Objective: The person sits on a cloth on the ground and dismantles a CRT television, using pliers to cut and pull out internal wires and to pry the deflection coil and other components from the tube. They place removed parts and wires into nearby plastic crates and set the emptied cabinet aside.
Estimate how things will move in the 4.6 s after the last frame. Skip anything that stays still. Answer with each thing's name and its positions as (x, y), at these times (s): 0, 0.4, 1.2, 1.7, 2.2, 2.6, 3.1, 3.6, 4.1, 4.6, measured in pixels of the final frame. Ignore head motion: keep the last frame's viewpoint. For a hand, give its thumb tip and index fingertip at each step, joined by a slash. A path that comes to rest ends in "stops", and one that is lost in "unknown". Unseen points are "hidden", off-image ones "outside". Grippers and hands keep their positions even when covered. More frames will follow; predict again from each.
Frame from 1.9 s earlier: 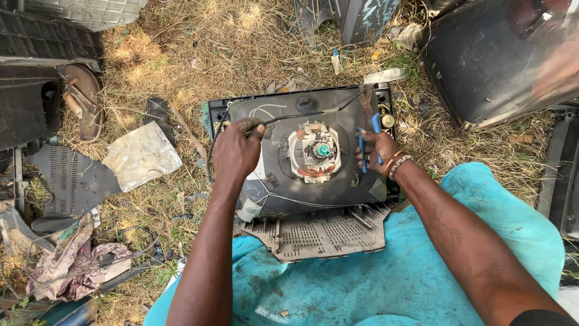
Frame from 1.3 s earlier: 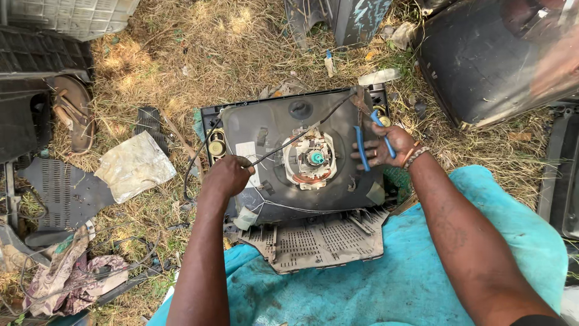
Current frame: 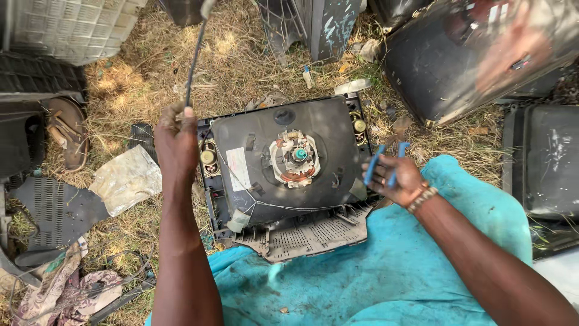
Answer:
blue-handled cutting pliers: (394, 148) (422, 230) (479, 185) (433, 96) (343, 54) (335, 72) (339, 79) (329, 62) (327, 19) (316, 10)
thick black cable: (191, 81) outside (47, 163) (75, 95) (118, 59) (111, 82) (115, 76) (100, 59) (89, 157) outside
left hand: (190, 107)/(194, 113) (36, 269)/(56, 249) (119, 232)/(134, 219) (96, 119)/(117, 122) (126, 86)/(124, 87) (126, 105)/(126, 109) (132, 104)/(134, 108) (114, 82)/(115, 89) (12, 125)/(32, 124) outside
right hand: (383, 156)/(372, 160) (415, 241)/(401, 245) (472, 225)/(480, 222) (444, 125)/(457, 97) (350, 62)/(369, 42) (339, 80)/(356, 69) (333, 96)/(354, 80) (333, 79)/(340, 60) (342, 57)/(354, 25) (316, 25)/(334, 7)

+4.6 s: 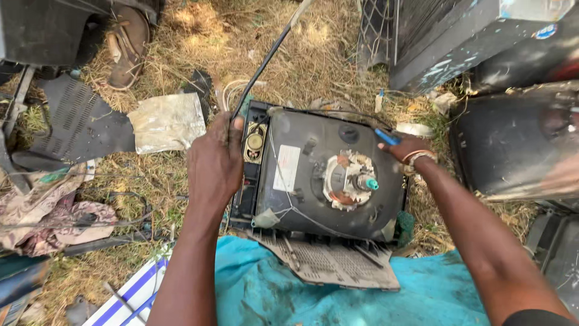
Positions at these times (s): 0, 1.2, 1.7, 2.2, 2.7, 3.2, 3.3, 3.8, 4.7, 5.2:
blue-handled cutting pliers: (381, 132) (361, 194) (425, 239) (201, 243) (204, 80) (57, 96) (67, 97) (50, 75) (66, 84) (141, 62)
thick black cable: (246, 91) outside outside hidden (91, 295) (30, 222) (12, 174) (38, 157) (24, 172) outside
left hand: (242, 120)/(235, 118) outside unknown
right hand: (377, 147)/(394, 135) (353, 243)/(358, 222) (398, 309)/(391, 256) (172, 325)/(176, 267) (175, 150)/(179, 111) (44, 157)/(68, 133) (54, 155)/(76, 128) (14, 131)/(46, 103) (33, 154)/(64, 115) (117, 109)/(142, 93)

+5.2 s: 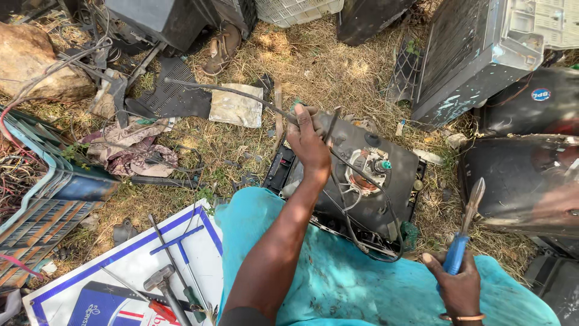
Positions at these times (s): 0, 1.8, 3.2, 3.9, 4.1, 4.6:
blue-handled cutting pliers: (463, 231) (408, 211) (427, 228) (412, 219) (398, 216) (380, 211)
thick black cable: (348, 195) outside hidden hidden hidden hidden
thin silver braided wire: (348, 202) (348, 202) (348, 202) (348, 202) (303, 173) (302, 172)
left hand: (297, 108)/(314, 113) outside (298, 184)/(285, 160) (267, 183)/(262, 181) (281, 180)/(272, 172) (271, 171)/(270, 171)
right hand: (428, 258)/(444, 247) (377, 233)/(387, 225) (404, 250)/(394, 240) (391, 241)/(382, 231) (378, 241)/(369, 231) (362, 237)/(353, 230)

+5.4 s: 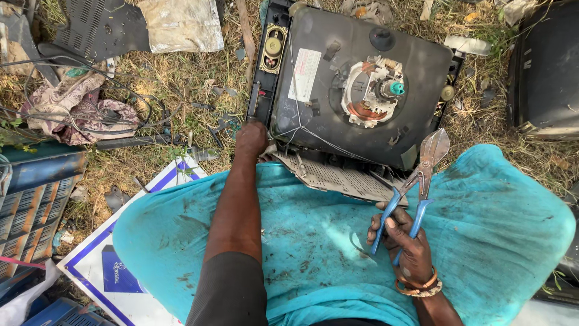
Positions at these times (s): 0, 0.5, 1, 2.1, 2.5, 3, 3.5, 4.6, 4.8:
blue-handled cutting pliers: (418, 184) (411, 191) (422, 190) (362, 181) (300, 149) (252, 112) (254, 121) (360, 180) (376, 194)
thin silver braided wire: (300, 127) (296, 130) (293, 134) (286, 136) (285, 133) (282, 126) (279, 83) (281, 127) (282, 128)
left hand: (263, 130)/(260, 130) (266, 151)/(261, 143) (262, 133)/(252, 131) (254, 131)/(253, 137) (245, 125)/(245, 127) (239, 135)/(239, 135) (236, 130)/(237, 128) (274, 135)/(269, 134) (279, 139)/(273, 136)
right hand: (391, 221)/(377, 206) (385, 229)/(372, 213) (391, 225)/(379, 210) (365, 221)/(365, 183) (339, 165)/(313, 136) (271, 109)/(253, 95) (272, 118)/(260, 105) (360, 212)/(355, 191) (373, 224)/(369, 202)

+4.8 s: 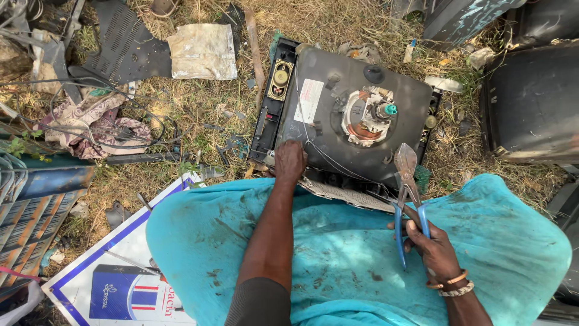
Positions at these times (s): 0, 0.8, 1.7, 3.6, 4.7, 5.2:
blue-handled cutting pliers: (408, 195) (449, 207) (442, 201) (389, 178) (403, 129) outside
thin silver braided wire: (308, 141) (351, 135) (359, 153) (331, 112) (202, 16) outside
left hand: (305, 151)/(300, 148) (348, 135)/(347, 136) (383, 175)/(378, 183) (366, 139)/(360, 135) outside outside
right hand: (409, 223)/(400, 204) (443, 232)/(438, 213) (460, 233)/(470, 197) (392, 192)/(397, 181) (397, 156)/(416, 127) (343, 14)/outside

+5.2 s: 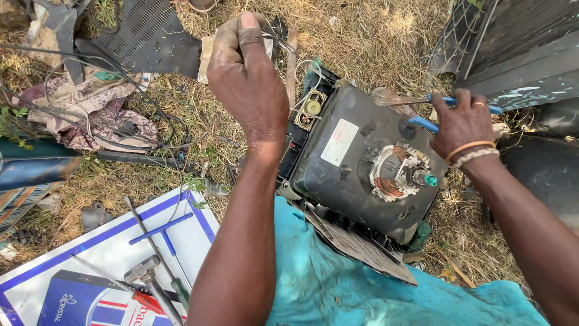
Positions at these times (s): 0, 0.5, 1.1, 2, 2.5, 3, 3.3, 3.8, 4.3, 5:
blue-handled cutting pliers: (414, 107) (363, 81) (378, 97) hidden hidden (372, 207) (376, 252) (357, 219) (355, 197) (353, 174)
thin silver braided wire: (285, 50) (272, 14) (200, 48) (340, 163) hidden hidden hidden hidden hidden hidden
left hand: (244, 19)/(261, 26) (250, 2)/(266, 8) (186, 15)/outside (335, 93)/(322, 70) outside outside (163, 142)/(151, 116) (363, 244)/(346, 223) (365, 203)/(348, 206) (316, 230)/(313, 211)
right hand: (438, 139)/(437, 96) (373, 93)/(373, 70) (383, 121)/(387, 100) unknown

